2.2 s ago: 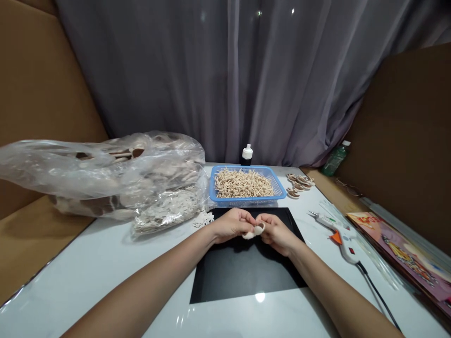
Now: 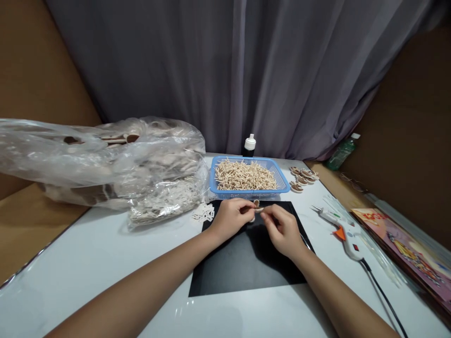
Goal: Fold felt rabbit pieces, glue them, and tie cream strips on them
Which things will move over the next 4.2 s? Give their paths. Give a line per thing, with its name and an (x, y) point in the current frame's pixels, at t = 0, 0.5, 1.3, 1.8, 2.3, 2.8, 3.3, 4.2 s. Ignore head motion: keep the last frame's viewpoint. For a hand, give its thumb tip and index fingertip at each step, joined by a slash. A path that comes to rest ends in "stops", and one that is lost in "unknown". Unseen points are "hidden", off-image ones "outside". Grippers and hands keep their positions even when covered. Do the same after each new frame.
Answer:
brown and cream felt rabbit piece: (255, 210) (258, 211) (257, 210) (259, 207) (259, 210) (260, 210) (259, 212) (244, 194)
left hand: (252, 210)/(258, 209) (255, 213)/(260, 216) (253, 210)/(257, 210) (255, 211)/(259, 209) (256, 211)/(253, 207) (262, 210)/(251, 200) (261, 212)/(252, 199) (245, 190)/(231, 178)
right hand: (266, 215)/(263, 219) (263, 214)/(259, 214) (262, 217)/(262, 221) (257, 212)/(255, 213) (260, 213)/(259, 217) (268, 214)/(263, 217) (268, 212)/(263, 212) (258, 197)/(251, 203)

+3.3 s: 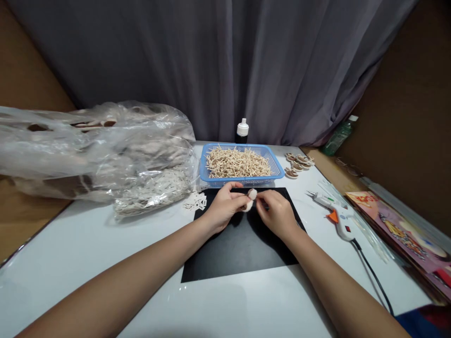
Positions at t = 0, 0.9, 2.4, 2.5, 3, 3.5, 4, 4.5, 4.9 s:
brown and cream felt rabbit piece: (249, 200) (234, 182) (235, 193) (234, 192) (237, 196) (248, 209) (250, 194) (238, 211) (237, 208)
left hand: (251, 200)/(243, 187) (234, 177)/(220, 166) (241, 195)/(236, 179) (239, 194)/(234, 178) (236, 200)/(234, 186) (250, 214)/(245, 201) (256, 204)/(237, 183) (247, 219)/(235, 209) (239, 211)/(227, 204)
right hand: (259, 200)/(254, 200) (249, 184)/(242, 191) (240, 195)/(241, 199) (242, 192)/(236, 193) (241, 197)/(239, 198) (246, 198)/(245, 200) (259, 199)/(254, 195) (242, 203)/(240, 204) (245, 207)/(239, 204)

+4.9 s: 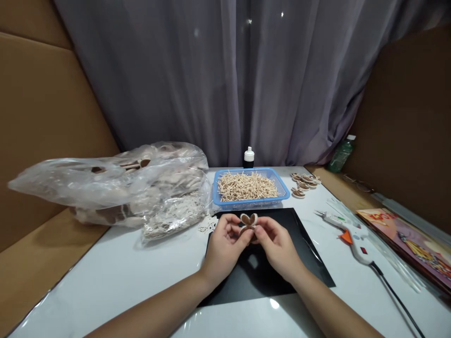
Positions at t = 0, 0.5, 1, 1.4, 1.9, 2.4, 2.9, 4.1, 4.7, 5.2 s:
brown and cream felt rabbit piece: (249, 227) (252, 231) (253, 233) (254, 234) (255, 237) (259, 241) (260, 241) (253, 234) stops
left hand: (251, 231)/(240, 224) (254, 236)/(243, 224) (255, 237)/(245, 221) (254, 235)/(251, 234) (256, 231)/(251, 230) (258, 238)/(240, 229) (263, 244)/(245, 230) (255, 235)/(252, 231) stops
right hand: (256, 226)/(251, 224) (260, 226)/(255, 235) (256, 226)/(255, 236) (256, 227)/(258, 237) (259, 227)/(261, 236) (264, 221)/(262, 235) (265, 217)/(263, 230) (264, 239)/(260, 218) (267, 229)/(268, 222) (261, 233)/(264, 233)

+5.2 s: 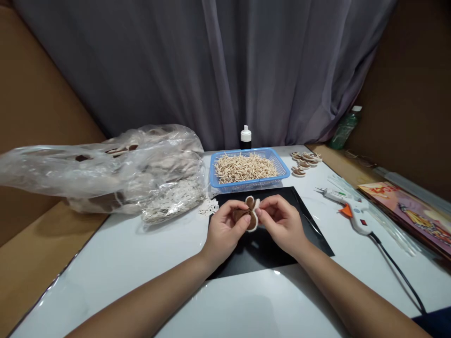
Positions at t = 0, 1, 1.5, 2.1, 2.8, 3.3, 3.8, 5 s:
brown and cream felt rabbit piece: (249, 214) (252, 216) (246, 217) (244, 218) (244, 214) (243, 211) (251, 208) (234, 204)
left hand: (250, 216)/(247, 211) (258, 217)/(257, 213) (256, 217)/(250, 211) (253, 212)/(249, 222) (243, 206)/(246, 212) (251, 210)/(246, 206) (253, 214)/(248, 211) (235, 203)/(235, 206)
right hand: (257, 212)/(261, 212) (260, 206)/(253, 209) (253, 205)/(253, 206) (256, 210)/(256, 200) (256, 205)/(256, 208) (261, 194)/(257, 198) (255, 202)/(254, 209) (257, 190)/(255, 201)

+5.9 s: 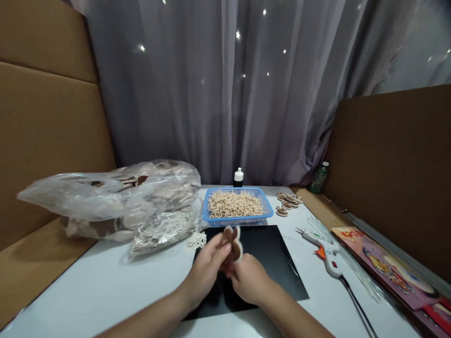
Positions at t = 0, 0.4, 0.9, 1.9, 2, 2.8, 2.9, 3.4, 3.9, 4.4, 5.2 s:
brown and cream felt rabbit piece: (232, 245) (216, 257) (219, 247) (209, 219) (209, 219) (226, 241) (231, 252) (239, 279) stops
tied brown and cream felt rabbit: (281, 212) (281, 212) (281, 212) (281, 212) (281, 212) (281, 212) (281, 212) (283, 201) stops
left hand: (235, 242)/(238, 242) (219, 255)/(218, 262) (220, 246)/(222, 239) (207, 220)/(208, 218) (207, 222)/(207, 222) (226, 239)/(228, 238) (232, 250)/(235, 252) (241, 275)/(237, 283) (243, 275)/(238, 284) stops
right hand: (232, 269)/(225, 274) (231, 283)/(227, 282) (229, 302)/(236, 304) (230, 256)/(226, 249) (230, 258)/(222, 255) (248, 308)/(239, 310) (264, 243)/(262, 247) (281, 202)/(286, 197) (274, 203)/(288, 197) (277, 202)/(292, 195) (277, 201)/(294, 196)

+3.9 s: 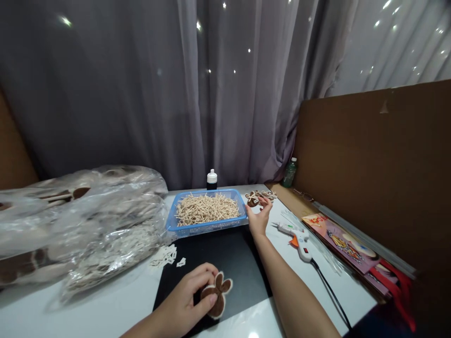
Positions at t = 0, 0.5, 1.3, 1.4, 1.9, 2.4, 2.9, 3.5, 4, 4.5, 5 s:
brown and cream felt rabbit piece: (215, 297) (217, 298) (217, 296) (218, 296) (217, 278) (210, 267) (208, 263) (209, 261) (213, 269) (220, 273) (219, 272)
left hand: (218, 291)/(214, 302) (219, 293)/(215, 301) (221, 293)/(216, 301) (221, 292)/(216, 302) (217, 280)/(216, 283) (213, 265)/(210, 268) (212, 259)/(208, 266) (213, 261)/(208, 260) (217, 273)/(214, 266) (203, 260)/(200, 254) (216, 275)/(216, 270)
right hand: (249, 205)/(263, 197) (253, 204)/(267, 195) (253, 203)/(268, 196) (253, 203)/(268, 196) (255, 209)/(258, 199) (245, 245)/(249, 252) (238, 247)/(242, 257) (220, 275)/(222, 263) (221, 273)/(221, 269) (228, 262)/(233, 272) (226, 260)/(233, 271)

